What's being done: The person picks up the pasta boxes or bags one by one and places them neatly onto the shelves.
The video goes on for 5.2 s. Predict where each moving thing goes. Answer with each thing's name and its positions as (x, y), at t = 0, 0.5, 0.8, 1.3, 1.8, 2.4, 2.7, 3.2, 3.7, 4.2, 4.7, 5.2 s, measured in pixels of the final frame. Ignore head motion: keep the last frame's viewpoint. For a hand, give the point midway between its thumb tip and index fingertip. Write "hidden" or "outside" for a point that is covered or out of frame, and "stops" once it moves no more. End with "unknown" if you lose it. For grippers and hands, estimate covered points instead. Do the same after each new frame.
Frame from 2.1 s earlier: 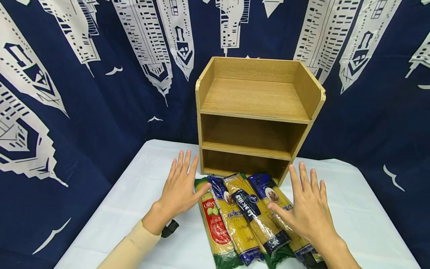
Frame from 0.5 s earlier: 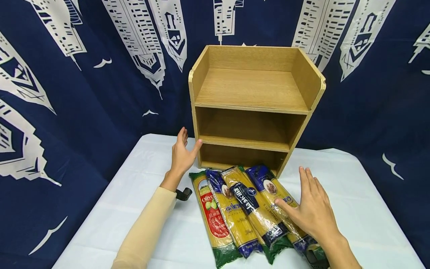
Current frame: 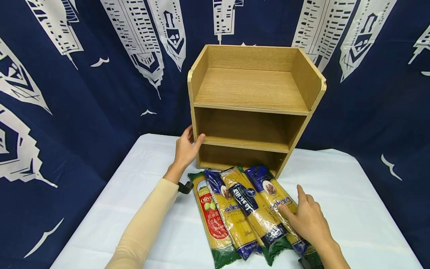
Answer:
blue and yellow Ankara spaghetti bag: (280, 206) (281, 206) (280, 206) (281, 206) (282, 207) (284, 211) (288, 211) (292, 212) (307, 199) (321, 172) (311, 146) (306, 137)
right hand: (293, 196) (291, 208) (291, 215) (294, 219) (295, 222) (295, 227) (302, 225) (309, 227) (323, 222) (338, 195) (326, 167) (319, 152)

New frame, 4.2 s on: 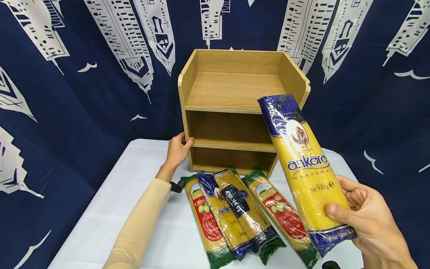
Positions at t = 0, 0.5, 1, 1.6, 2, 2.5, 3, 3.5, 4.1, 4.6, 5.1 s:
blue and yellow Ankara spaghetti bag: (307, 167) (297, 143) (292, 135) (290, 126) (286, 119) (283, 112) (283, 109) (282, 109) (282, 108) (280, 103) (278, 98)
right hand: (324, 190) (312, 164) (305, 150) (301, 139) (298, 129) (293, 121) (291, 119) (300, 129) (297, 130) (293, 123) (291, 117)

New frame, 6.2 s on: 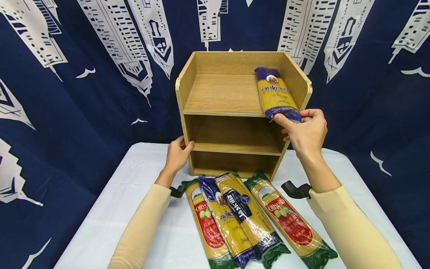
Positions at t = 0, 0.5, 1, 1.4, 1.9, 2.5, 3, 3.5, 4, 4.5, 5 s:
right hand: (293, 114) (300, 125) (292, 152) (272, 179) (263, 213) (260, 231) (259, 232) (257, 232) (252, 232) (254, 235) (254, 227)

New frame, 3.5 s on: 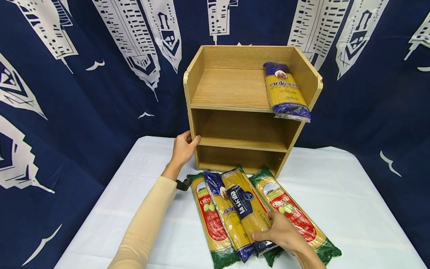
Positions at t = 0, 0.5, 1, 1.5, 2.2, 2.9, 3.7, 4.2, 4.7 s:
clear La Sicilia spaghetti bag with navy label: (247, 209) (246, 211) (246, 213) (245, 208) (254, 183) (250, 149) (253, 125) (254, 113) (254, 107)
right hand: (261, 228) (256, 228) (258, 231) (259, 223) (268, 204) (257, 175) (257, 147) (258, 129) (259, 125)

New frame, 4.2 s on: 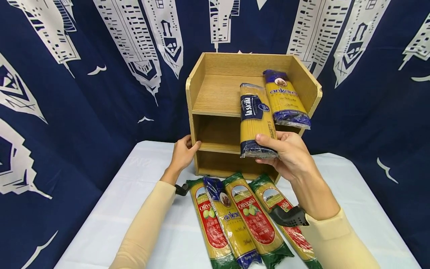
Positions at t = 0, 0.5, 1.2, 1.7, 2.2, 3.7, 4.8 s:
clear La Sicilia spaghetti bag with navy label: (257, 119) (257, 113) (256, 113) (254, 105) (254, 99) (255, 93) (255, 93)
right hand: (260, 134) (261, 131) (265, 141) (266, 129) (268, 123) (273, 121) (255, 180)

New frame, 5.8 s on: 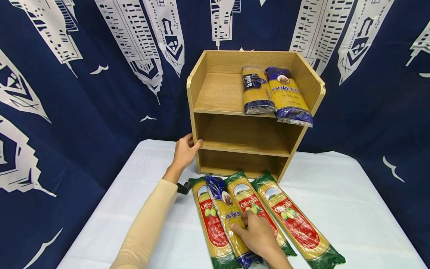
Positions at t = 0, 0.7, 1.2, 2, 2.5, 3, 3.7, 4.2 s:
blue and yellow Ankara spaghetti bag: (233, 220) (228, 223) (229, 223) (232, 225) (234, 226) (238, 226) (243, 212) (242, 180)
right hand: (241, 220) (236, 236) (234, 239) (238, 236) (238, 236) (242, 236) (252, 220) (244, 191)

